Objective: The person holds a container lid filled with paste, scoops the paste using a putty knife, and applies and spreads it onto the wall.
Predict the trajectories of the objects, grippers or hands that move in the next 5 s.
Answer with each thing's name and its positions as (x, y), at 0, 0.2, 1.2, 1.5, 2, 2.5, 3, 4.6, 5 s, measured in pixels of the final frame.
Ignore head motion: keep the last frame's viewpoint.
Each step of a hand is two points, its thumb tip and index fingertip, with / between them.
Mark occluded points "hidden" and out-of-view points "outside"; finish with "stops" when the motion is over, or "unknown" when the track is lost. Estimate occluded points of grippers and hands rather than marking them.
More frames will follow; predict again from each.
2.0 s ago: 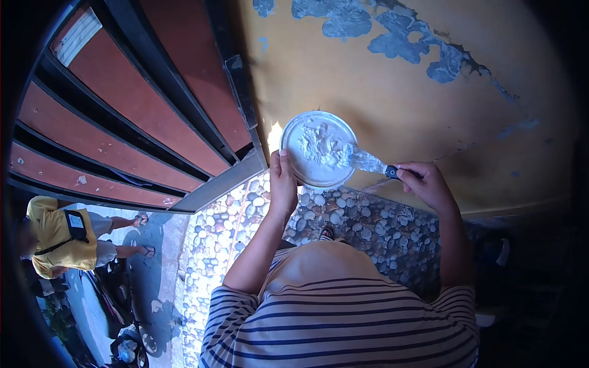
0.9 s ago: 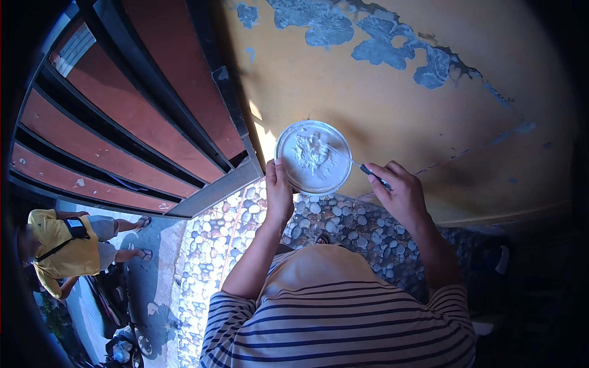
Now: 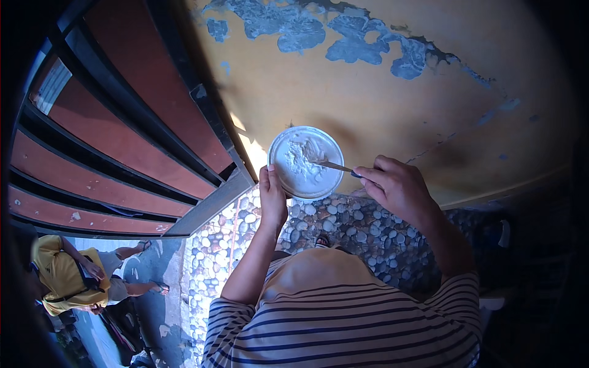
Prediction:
round white container lid with paste: (306, 164) (304, 151) (322, 151) (322, 155) (332, 156) (340, 151) (396, 158) (422, 118) (351, 83)
putty knife with black handle: (344, 169) (360, 159) (373, 160) (364, 167) (377, 168) (388, 166) (463, 179) (469, 127) (407, 94)
left hand: (269, 166)/(280, 167) (267, 153)/(278, 155) (287, 149)/(297, 152) (288, 155)/(298, 159) (295, 155)/(305, 159) (305, 149)/(314, 154) (362, 153)/(369, 158) (398, 110)/(402, 117) (314, 75)/(324, 82)
right hand: (370, 180)/(363, 168) (383, 162)/(379, 157) (393, 178)/(387, 166) (383, 184)/(378, 173) (395, 186)/(390, 174) (406, 184)/(403, 171) (474, 198)/(474, 182) (480, 134)/(475, 130) (429, 97)/(422, 104)

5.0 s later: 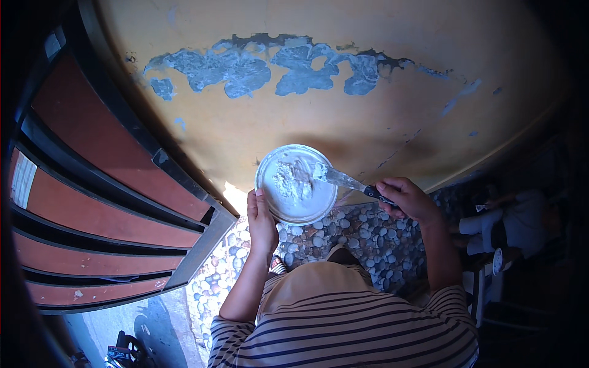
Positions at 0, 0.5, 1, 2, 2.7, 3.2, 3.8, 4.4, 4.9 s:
round white container lid with paste: (296, 184) (360, 176) (409, 171) (404, 167) (405, 164) (409, 162) (401, 157) (354, 169) (332, 181)
putty knife with black handle: (356, 186) (420, 145) (461, 111) (457, 107) (461, 105) (453, 106) (438, 123) (409, 104) (394, 120)
left hand: (258, 190)/(270, 190) (327, 187)/(334, 186) (392, 186)/(393, 183) (387, 180)/(388, 177) (388, 175)/(389, 173) (394, 173)/(394, 171) (386, 163)/(386, 162) (329, 174)/(331, 174) (303, 184)/(305, 181)
right hand: (380, 186)/(373, 191) (434, 160)/(422, 156) (466, 122)/(470, 112) (463, 114)/(465, 106) (467, 113)/(469, 104) (459, 120)/(462, 111) (439, 132)/(443, 123) (406, 125)/(415, 109) (387, 132)/(397, 118)

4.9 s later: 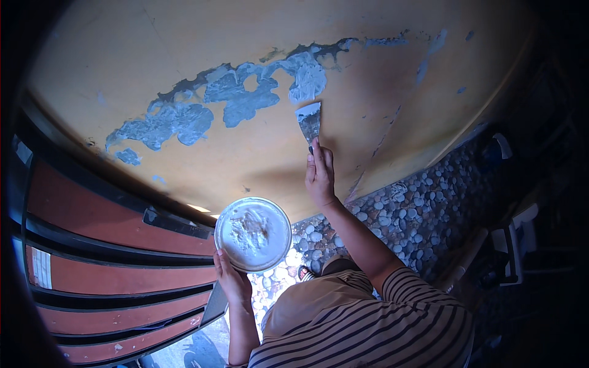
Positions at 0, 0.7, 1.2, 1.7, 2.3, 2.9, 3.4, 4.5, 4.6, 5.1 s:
round white container lid with paste: (253, 235) (265, 243) (273, 255) (249, 267) (259, 257) (297, 237) (302, 233) (300, 209) (298, 210) (289, 214)
putty knife with black handle: (312, 137) (323, 139) (337, 118) (345, 108) (385, 93) (353, 221) (343, 214) (357, 74) (356, 66) (330, 78)
left hand: (217, 250)/(224, 243) (226, 261)/(233, 252) (232, 275)/(240, 265) (210, 284)/(220, 277) (220, 279)/(228, 270) (267, 259)/(272, 250) (270, 253)/(278, 247) (263, 232)/(271, 223) (261, 233)/(269, 224) (251, 237)/(262, 229)
right hand: (309, 155)/(314, 135) (323, 157)/(329, 136) (335, 151)/(342, 126) (367, 138)/(363, 112) (415, 116)/(395, 96) (379, 213)/(363, 210) (365, 210)/(353, 208) (387, 76)/(372, 74) (387, 64)/(373, 64) (364, 73)/(351, 71)

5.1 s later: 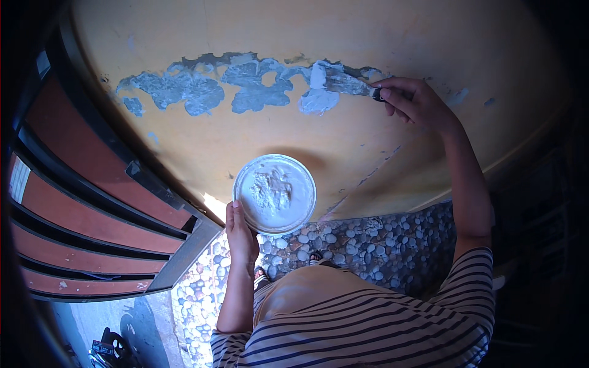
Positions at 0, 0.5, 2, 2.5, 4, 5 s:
round white container lid with paste: (274, 194) (274, 198) (270, 203) (275, 198) (289, 186) (296, 191)
putty knife with black handle: (359, 88) (328, 204) (306, 204) (315, 196) (376, 125) (391, 96)
left hand: (233, 201)/(244, 199) (237, 204)/(246, 200) (238, 209)/(246, 205) (241, 204)/(250, 201) (246, 191)/(258, 189) (254, 196)/(265, 196)
right hand: (388, 95)/(378, 90) (352, 208)/(341, 199) (325, 216)/(317, 205) (336, 204)/(329, 193) (391, 145)/(386, 130) (410, 121)/(406, 104)

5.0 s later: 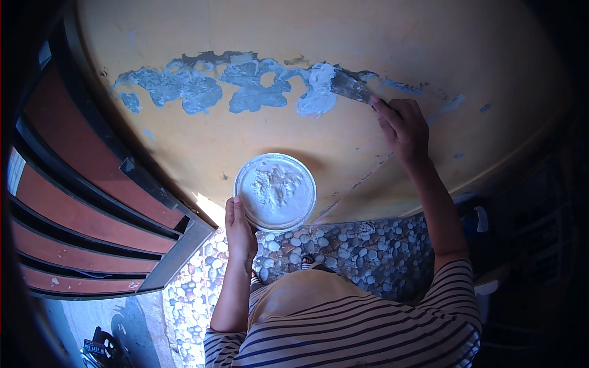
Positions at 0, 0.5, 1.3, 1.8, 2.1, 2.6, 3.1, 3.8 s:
round white container lid with paste: (274, 192) (272, 196) (271, 190) (278, 188) (276, 186) (267, 191) (255, 205) (256, 213)
putty knife with black handle: (362, 95) (363, 104) (340, 105) (329, 120) (338, 115) (346, 116) (345, 71) (367, 78)
left hand: (233, 197)/(245, 197) (230, 199)/(242, 200) (231, 194)/(242, 194) (238, 190)/(247, 190) (238, 190)/(247, 189) (230, 196)/(240, 194) (216, 209)/(227, 209) (215, 216)/(227, 216)
right hand: (383, 118)/(377, 101) (377, 124)/(372, 108) (342, 129)/(348, 113) (328, 135)/(338, 124) (333, 135)/(344, 128) (348, 136)/(356, 122) (379, 79)/(361, 60) (401, 91)/(389, 67)

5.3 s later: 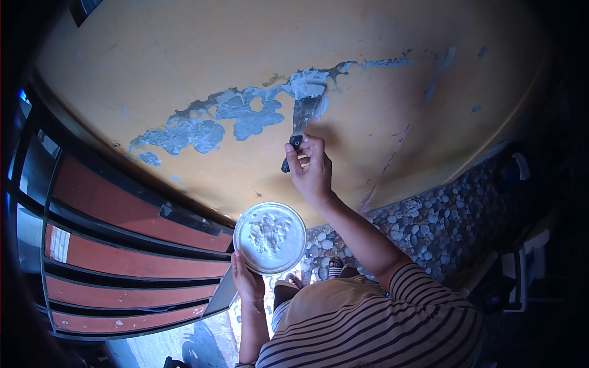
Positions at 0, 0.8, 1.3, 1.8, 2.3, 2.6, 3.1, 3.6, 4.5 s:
round white container lid with paste: (270, 238) (193, 246) (189, 237) (191, 231) (194, 226) (194, 228) (202, 227) (210, 224) (213, 223)
putty knife with black handle: (299, 126) (211, 148) (202, 154) (212, 149) (223, 135) (234, 143) (245, 137) (262, 129) (251, 135)
left hand: (236, 252)/(244, 245) (166, 250)/(174, 244) (164, 239)/(173, 234) (166, 234)/(174, 228) (169, 229)/(178, 224) (168, 232)/(177, 225) (174, 232)/(184, 225) (182, 229)/(192, 222) (185, 227)/(194, 221)
right hand: (287, 148)/(301, 137) (200, 161)/(210, 160) (193, 165)/(203, 164) (200, 160)/(211, 158) (213, 154)/(224, 148) (226, 160)/(235, 151) (243, 153)/(251, 142) (261, 148)/(269, 138) (242, 154)/(252, 147)

